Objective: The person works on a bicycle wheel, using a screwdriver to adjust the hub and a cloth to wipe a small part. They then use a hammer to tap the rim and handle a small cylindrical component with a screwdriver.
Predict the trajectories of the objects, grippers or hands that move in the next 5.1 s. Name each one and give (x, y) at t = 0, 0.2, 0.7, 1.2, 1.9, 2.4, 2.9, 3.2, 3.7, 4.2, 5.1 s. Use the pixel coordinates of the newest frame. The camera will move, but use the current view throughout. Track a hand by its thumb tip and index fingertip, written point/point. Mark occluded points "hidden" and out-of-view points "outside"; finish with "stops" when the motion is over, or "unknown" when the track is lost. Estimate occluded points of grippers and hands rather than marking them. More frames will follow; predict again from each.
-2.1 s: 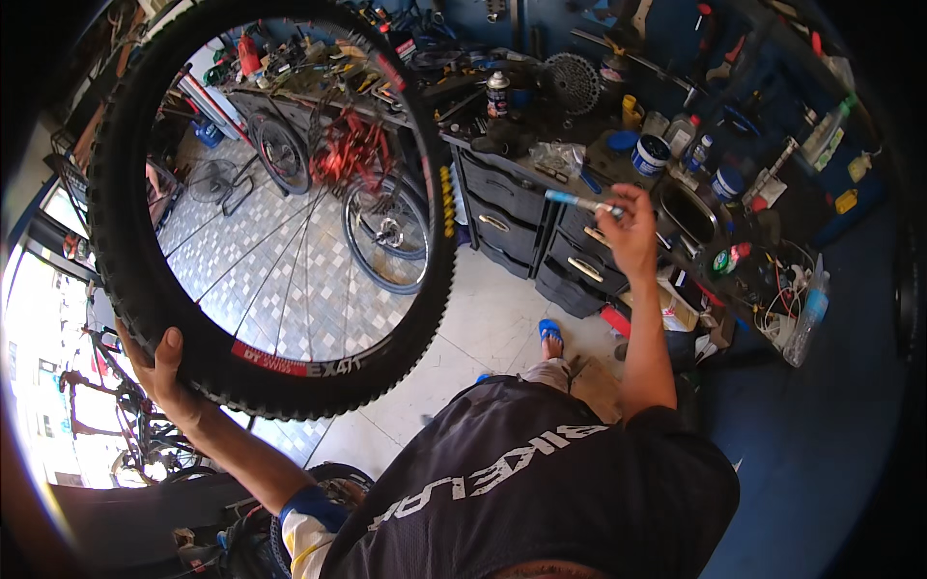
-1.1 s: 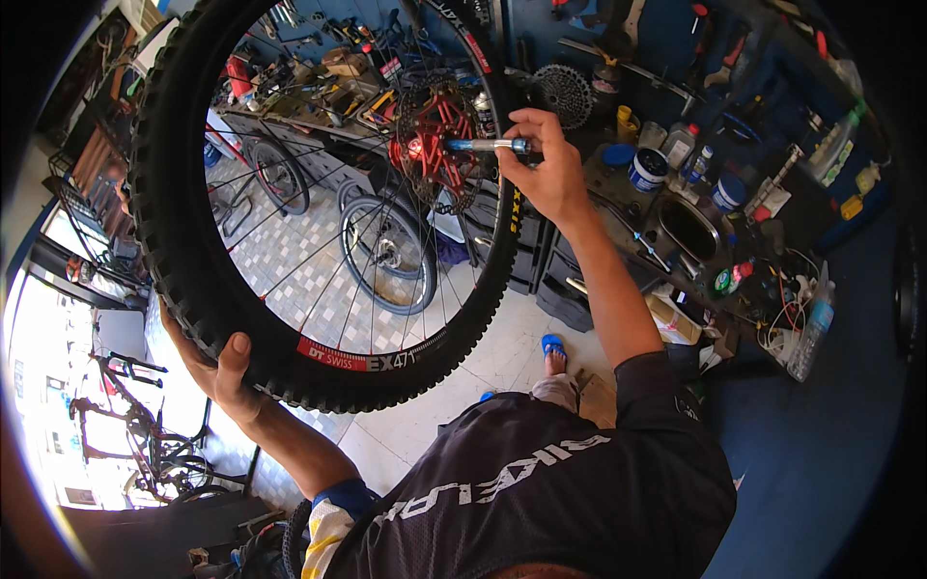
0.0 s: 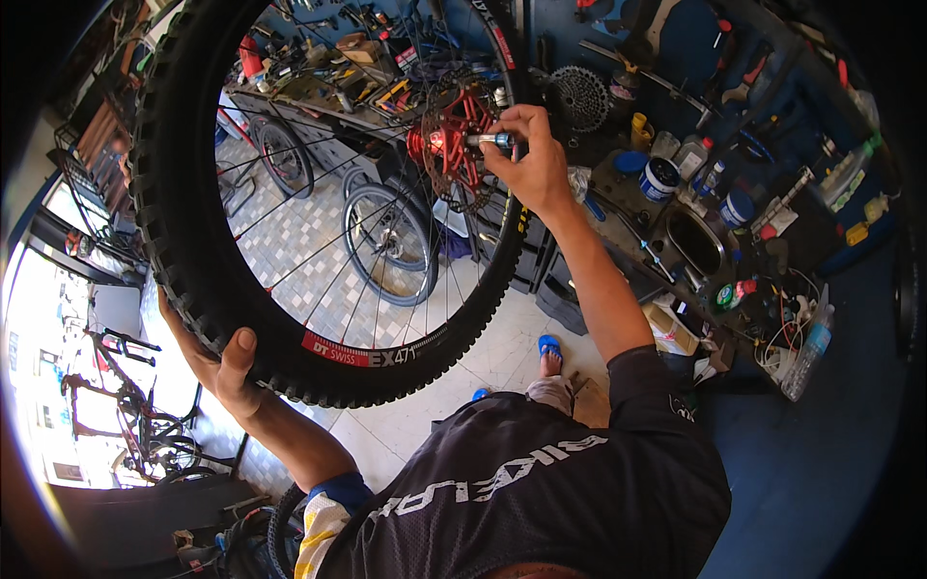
mountain bike wheel with red hub: (338, 177) (338, 174) (338, 181) (337, 181) (332, 186) (332, 186) (333, 186) (338, 184) (350, 177) (364, 174) (340, 174)
blue and silver hub axle: (487, 139) (490, 137) (483, 137) (480, 141) (477, 140) (471, 139) (465, 142) (466, 146) hidden hidden hidden
left hand: (242, 329)/(174, 269) (245, 324)/(173, 267) (240, 326)/(173, 267) (243, 329)/(177, 271) (242, 326)/(178, 269) (240, 325)/(176, 274) (240, 329)/(176, 276) (241, 334)/(172, 283) (244, 340)/(172, 286) (229, 338)/(178, 294) (221, 359)/(177, 309)
right hand: (487, 146)/(510, 114) (489, 145)/(513, 119) (480, 143)/(503, 117) (504, 171)/(530, 116) (486, 209)/(503, 154) (475, 204)/(491, 150) (464, 200)/(476, 150) (461, 200)/(476, 153) (454, 213)/(471, 156) (550, 277)/(562, 248) (556, 189)/(560, 183)

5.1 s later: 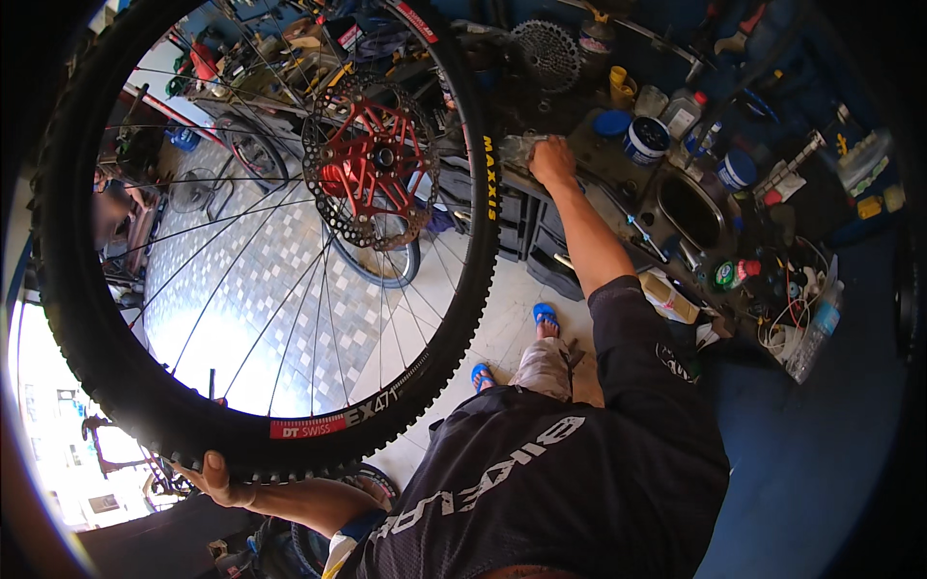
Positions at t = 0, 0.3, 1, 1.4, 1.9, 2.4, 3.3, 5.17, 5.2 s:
mountain bike wheel with red hub: (272, 217) (273, 208) (264, 209) (263, 214) (261, 218) (262, 223) (322, 310) (478, 276) (478, 276)
small black cylindrical hub end cap: hidden (531, 149) (407, 151) (414, 154) (421, 157) (428, 162) hidden (505, 168) (498, 170)
left hand: (206, 452)/(158, 401) (208, 447)/(149, 395) (219, 450)/(147, 408) (223, 456)/(145, 419) (223, 462)/(150, 413) (229, 464)/(167, 406) (238, 459)/(151, 366) (463, 234)/(464, 211) (456, 229)/(455, 207)
right hand: (532, 161)/(537, 154) (530, 151)/(537, 147) (413, 172)/(419, 154) (426, 170)/(420, 139) (426, 172)/(424, 145) (434, 179)/(432, 153) (624, 300)/(634, 286) (521, 176)/(504, 161) (511, 179)/(494, 164)

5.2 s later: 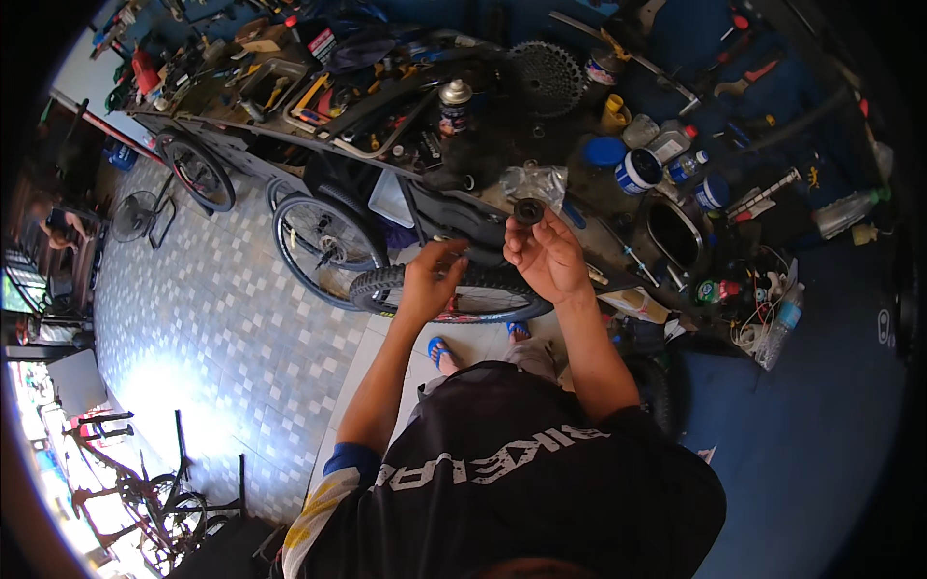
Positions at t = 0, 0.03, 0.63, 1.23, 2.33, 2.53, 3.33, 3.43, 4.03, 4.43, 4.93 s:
small black cylindrical hub end cap: (529, 211) (522, 214) (426, 231) (429, 183) (402, 197) (398, 183) (433, 167) (429, 171) (435, 170) (439, 178) (434, 170)
dark greasy rag: (475, 156) (475, 156) (475, 156) (450, 158) (458, 153) stops
left hand: (464, 268)/(463, 243) (461, 266)/(458, 241) (420, 237)/(406, 223) (432, 193)/(425, 181) (384, 190)/(397, 188) (393, 195)/(399, 182) (432, 163)/(437, 170) (422, 163)/(430, 169) (440, 175)/(429, 171) (446, 187)/(429, 175) (447, 180)/(428, 146)
right hand: (547, 221)/(526, 203) (538, 225)/(516, 206) (440, 225)/(438, 220) (453, 164)/(448, 157) (474, 171)/(474, 162) (445, 191)/(442, 177) (445, 165)/(439, 155) (449, 170)/(442, 161) (439, 165)/(439, 165) (451, 145)/(452, 149) (438, 174)/(450, 169)

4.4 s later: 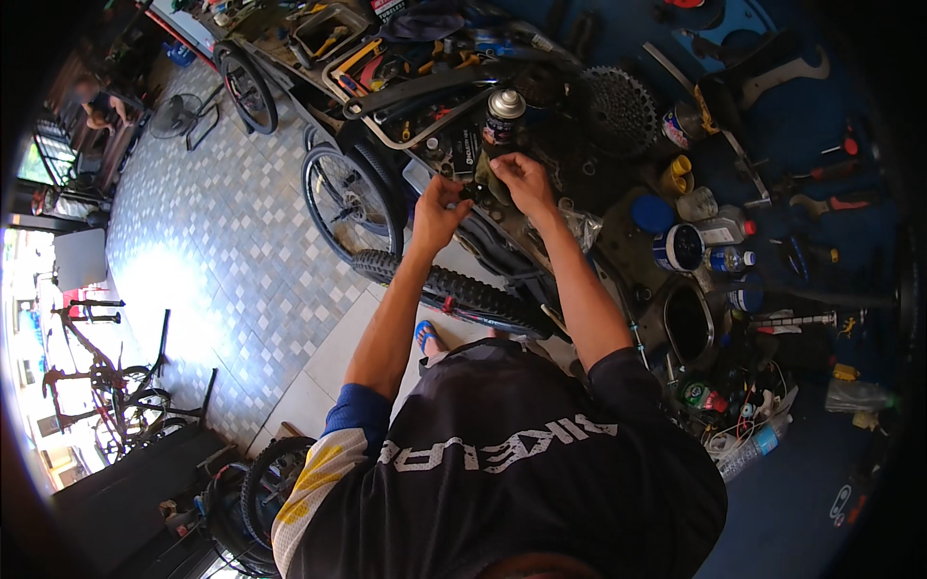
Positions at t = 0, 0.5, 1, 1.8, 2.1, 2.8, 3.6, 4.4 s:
small black cylindrical hub end cap: (468, 193) (465, 183) (475, 184) (476, 190) (473, 193) (483, 194) (492, 191) (329, 324)
grey-purple cloth: (430, 20) (430, 20) (430, 20) (430, 20) (430, 20) (430, 20) (430, 20) (400, 31)
left hand: (472, 204)/(459, 186) (474, 199)/(465, 158) (483, 197)/(463, 162) (480, 198)/(474, 178) (484, 203)/(479, 180) (491, 208)/(486, 185) (499, 205)/(497, 183) (335, 327)/(330, 317)
right hand: (491, 162)/(493, 165) (468, 189)/(485, 184) (487, 186)/(482, 182) (498, 182)/(497, 174) (478, 196)/(487, 178) (488, 198)/(482, 181) (504, 190)/(493, 179) (388, 55)/(384, 38)

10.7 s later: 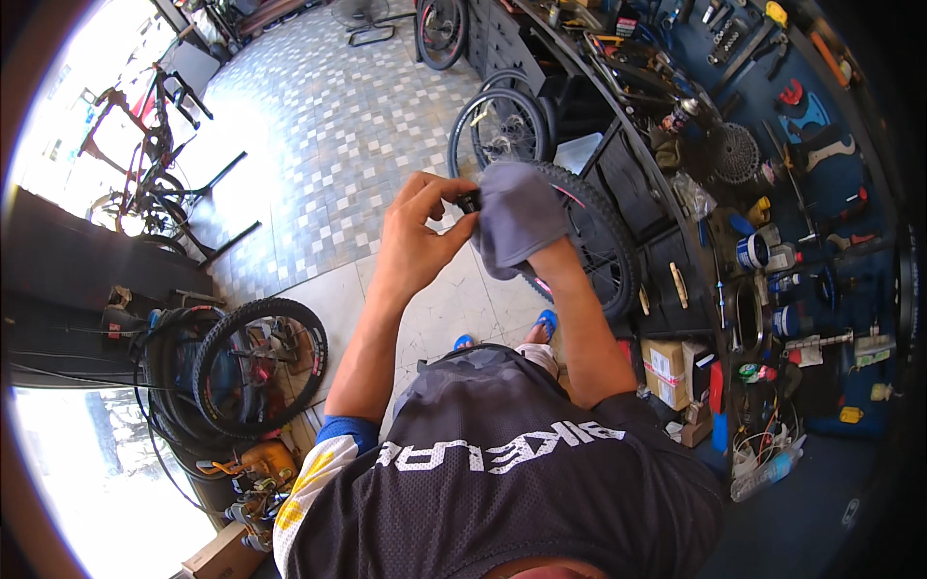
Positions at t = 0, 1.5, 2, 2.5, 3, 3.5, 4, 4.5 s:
small black cylindrical hub end cap: (469, 201) (464, 223) (449, 214) (433, 205) (452, 217) (460, 212) (442, 208) (450, 218)
grey-purple cloth: (517, 217) (509, 240) (466, 249) (480, 232) (485, 237) (485, 228) (500, 265) (477, 228)
left hand: (469, 219)/(468, 187) (453, 234)/(462, 201) (437, 222)/(444, 217) (412, 201)/(433, 191) (423, 202)/(448, 200) (451, 209)/(457, 201) (418, 206)/(440, 196) (440, 207)/(451, 206)
right hand: (479, 214)/(481, 209) (494, 228)/(489, 191) (460, 229)/(470, 213) (486, 219)/(480, 189) (485, 212)/(484, 191) (493, 238)/(479, 221) (521, 227)/(506, 202) (492, 231)/(487, 226)

